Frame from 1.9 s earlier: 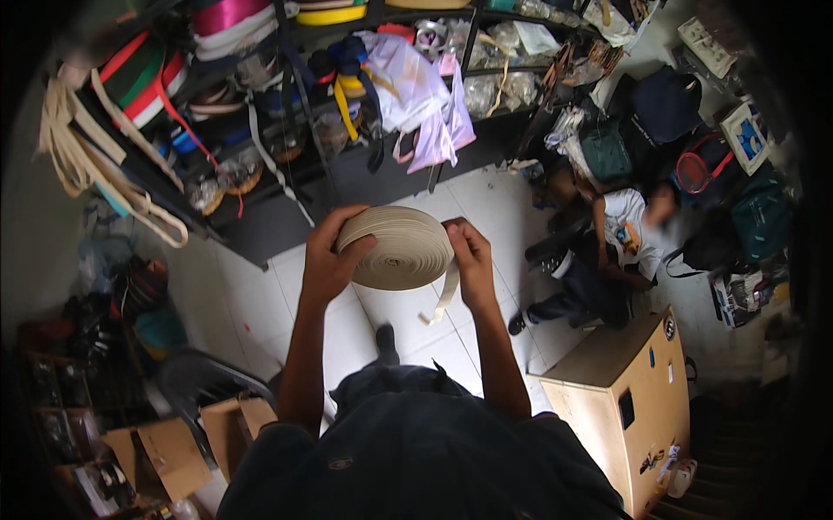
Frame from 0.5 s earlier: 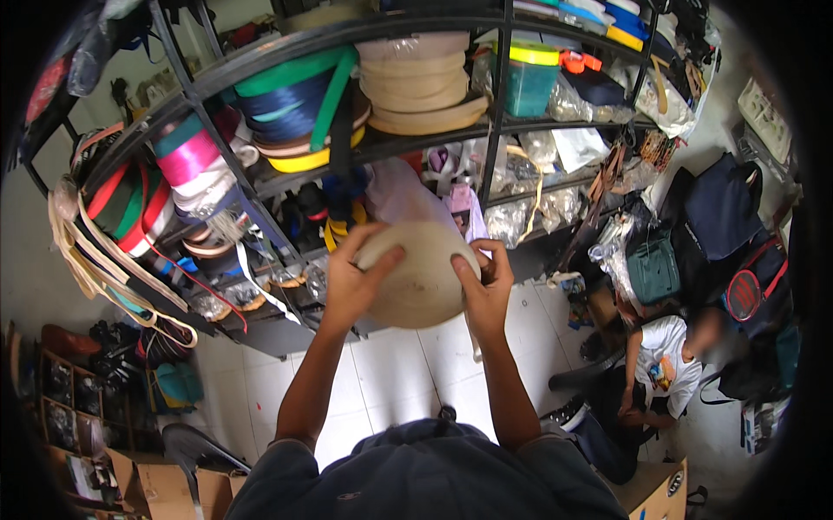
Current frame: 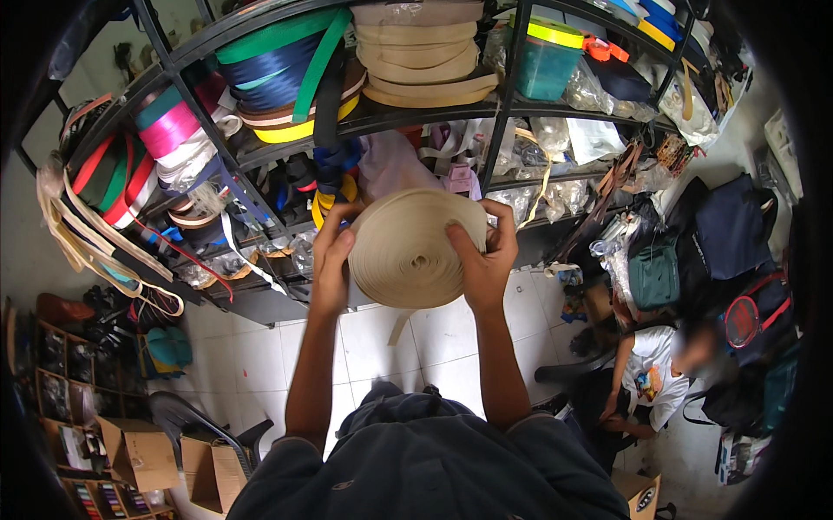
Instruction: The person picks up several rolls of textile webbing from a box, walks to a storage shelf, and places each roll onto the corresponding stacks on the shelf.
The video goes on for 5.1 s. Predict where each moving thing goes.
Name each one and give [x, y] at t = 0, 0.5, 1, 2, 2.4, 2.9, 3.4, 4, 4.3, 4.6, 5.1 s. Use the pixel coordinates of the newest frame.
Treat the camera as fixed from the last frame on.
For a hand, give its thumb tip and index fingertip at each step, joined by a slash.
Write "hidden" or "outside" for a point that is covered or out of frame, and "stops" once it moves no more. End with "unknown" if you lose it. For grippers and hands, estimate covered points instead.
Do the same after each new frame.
large cream webbing roll: [416, 251] [371, 183] [333, 183] [298, 163] [324, 164] [374, 133] outside outside outside outside hidden
left hand: [350, 231]/[366, 215] [318, 202]/[331, 187] [328, 177]/[323, 150] [256, 158]/[268, 152] [292, 146]/[302, 132] [330, 151]/[326, 140] outside outside outside [248, 48]/[224, 36] [311, 465]/[317, 459]
right hand: [449, 227]/[472, 206] [418, 186]/[428, 173] [351, 176]/[377, 141] [344, 168]/[340, 163] [352, 160]/[363, 148] [417, 125]/[432, 120] outside outside outside [317, 3]/outside [338, 381]/[332, 380]

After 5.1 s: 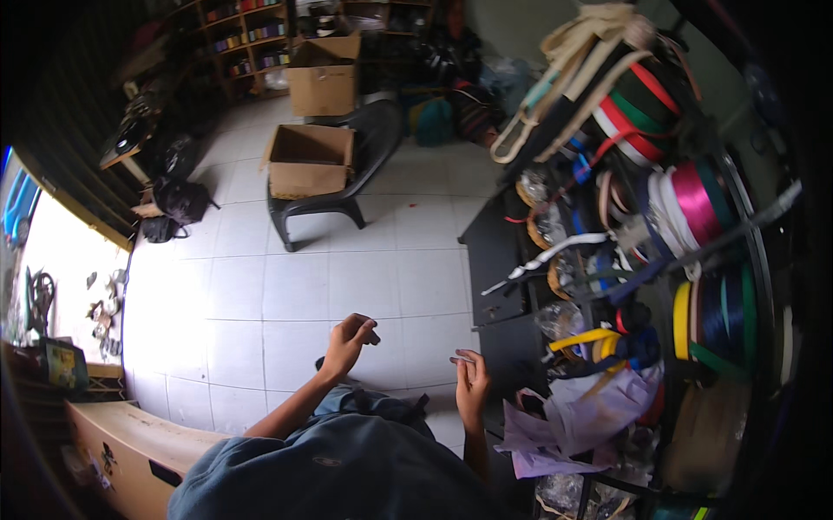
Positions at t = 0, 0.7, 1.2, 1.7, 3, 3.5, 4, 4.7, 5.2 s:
small beige webbing roll: hidden hidden hidden hidden [319, 45] [321, 73] [316, 60] [319, 70] [320, 63]
pale grey-white webbing roll: hidden hidden hidden hidden [326, 90] [326, 90] [326, 90] [324, 110] [320, 55]
left hand: [372, 321]/[374, 325] [166, 245]/[160, 235] [143, 202]/[140, 204] [162, 128]/[162, 127] [309, 47]/[314, 48] [324, 78]/[336, 76] [320, 62]/[324, 66] [325, 70]/[333, 66] [313, 59]/[328, 59]
right hand: [462, 360]/[462, 353] [245, 228]/[244, 211] [192, 150]/[193, 141] [211, 110]/[214, 105] [308, 68]/[311, 71] [318, 79]/[321, 89] [320, 76]/[321, 90] [320, 116]/[327, 128] [315, 72]/[323, 71]

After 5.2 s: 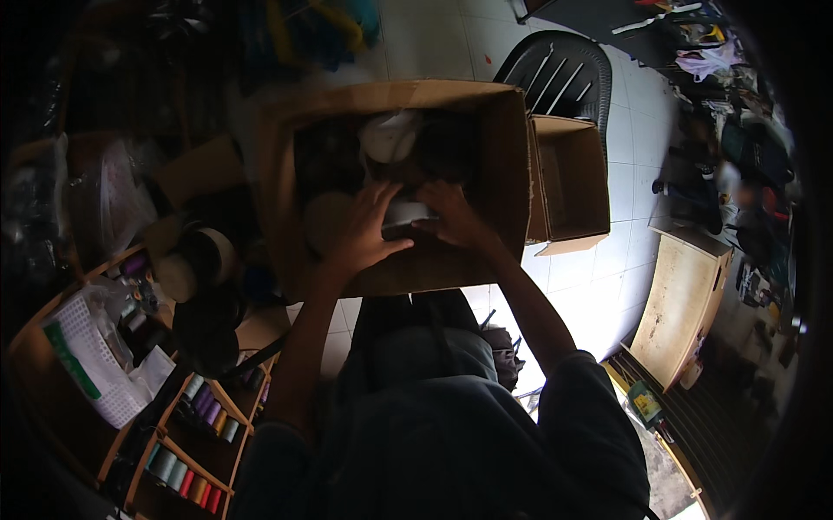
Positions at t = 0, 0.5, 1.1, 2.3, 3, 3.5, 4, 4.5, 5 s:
pale grey-white webbing roll: [407, 216] [416, 268] [423, 302] [371, 241] [429, 216] [469, 237] [418, 203] [361, 242] [343, 221]
left hand: [411, 236]/[398, 190] [406, 245]/[392, 183] [407, 250]/[396, 176] [347, 191]/[329, 149] [376, 140]/[331, 90] [437, 182]/[395, 127] [347, 196]/[309, 175] [327, 202]/[301, 171] [322, 221]/[318, 219]
right hand: [423, 218]/[418, 196] [435, 265]/[443, 212] [442, 268]/[448, 175] [431, 201]/[440, 137] [445, 168]/[433, 94] [459, 190]/[436, 110] [442, 175]/[437, 145] [350, 198]/[353, 161] [355, 209]/[377, 188]

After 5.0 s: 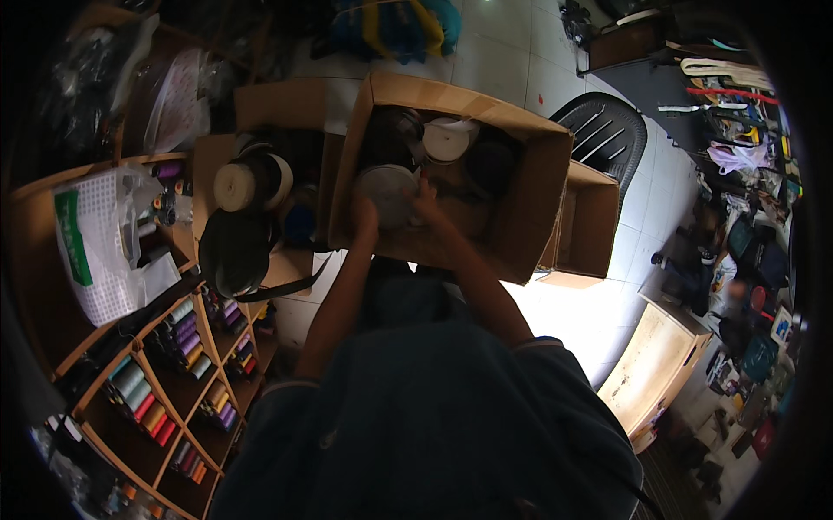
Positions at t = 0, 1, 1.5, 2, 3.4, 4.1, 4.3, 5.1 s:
pale grey-white webbing roll: [388, 196] [391, 191] [417, 203] [401, 216] hidden hidden hidden hidden
purple webbing roll: [489, 166] [489, 166] hidden hidden [425, 198] [380, 202] [386, 195] [376, 193]
dark grey webbing roll: hidden hidden hidden hidden [511, 159] [487, 164] [486, 160] [482, 172]
left hand: [366, 192]/[361, 190] [344, 189]/[355, 190] [375, 201]/[371, 192] [389, 222]/[363, 211] [373, 195]/[373, 181] [369, 203]/[352, 184] [375, 191]/[361, 172] [419, 200]/[409, 171]
right hand: [399, 190]/[421, 179] [409, 197]/[424, 173] [439, 210]/[441, 193] [453, 183]/[446, 174] [464, 189]/[463, 164] [477, 162]/[495, 154] [483, 168]/[496, 150] [483, 189]/[491, 168]

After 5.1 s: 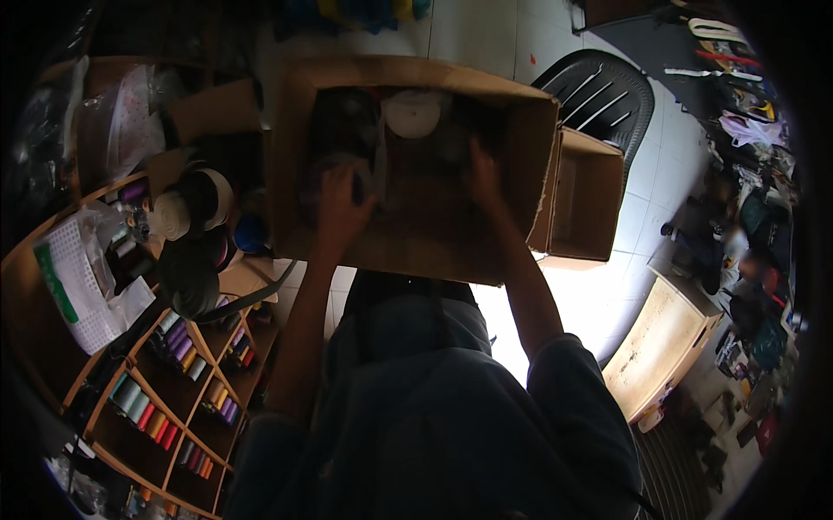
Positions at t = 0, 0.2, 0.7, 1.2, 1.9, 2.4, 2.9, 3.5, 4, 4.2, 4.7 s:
dark grey webbing roll: [462, 147] [442, 171] [461, 194] [471, 186] [455, 250] [458, 265] [452, 283] [504, 219] [501, 227] [510, 165] [497, 179]
left hand: [375, 193]/[360, 161] [432, 195]/[422, 140] [457, 205]/[437, 150] [447, 203]/[415, 140] [456, 232]/[445, 190] [448, 253]/[436, 223] [436, 275]/[423, 231] [456, 243]/[441, 178] [483, 216]/[488, 127] [465, 194]/[432, 103] [447, 198]/[419, 102]
right hand: [464, 166]/[471, 142] [467, 188]/[484, 156] [485, 226]/[519, 161] [503, 203]/[518, 177] [488, 221]/[488, 210] [499, 225]/[483, 225] [469, 272]/[478, 247] [566, 239]/[553, 203] [515, 238]/[532, 174] [572, 190]/[574, 149] [569, 206]/[558, 157]

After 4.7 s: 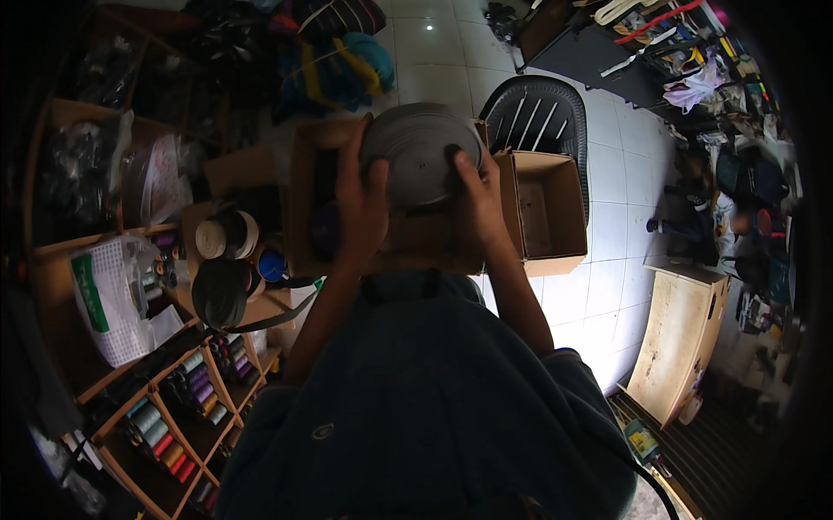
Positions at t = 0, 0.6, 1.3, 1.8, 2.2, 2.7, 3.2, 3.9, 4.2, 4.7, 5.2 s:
dark grey webbing roll: [420, 156] [418, 163] [433, 174] [448, 162] [441, 215] [444, 221] [466, 179] [437, 197] [422, 175] [412, 226] [342, 206]
left hand: [389, 160]/[369, 121] [387, 164]/[373, 124] [397, 183]/[381, 153] [410, 172]/[395, 135] [423, 207]/[418, 164] [415, 208]/[407, 189] [426, 198]/[407, 171] [421, 171]/[405, 148] [390, 185]/[366, 167] [393, 204]/[386, 178] [305, 225]/[293, 210]
right hand: [457, 151]/[452, 136] [467, 139]/[455, 135] [472, 130]/[468, 130] [488, 150]/[478, 141] [446, 194]/[452, 163] [471, 186]/[467, 184] [522, 172]/[498, 158] [446, 165]/[436, 155] [459, 158]/[448, 147] [404, 194]/[395, 177] [377, 195]/[369, 180]

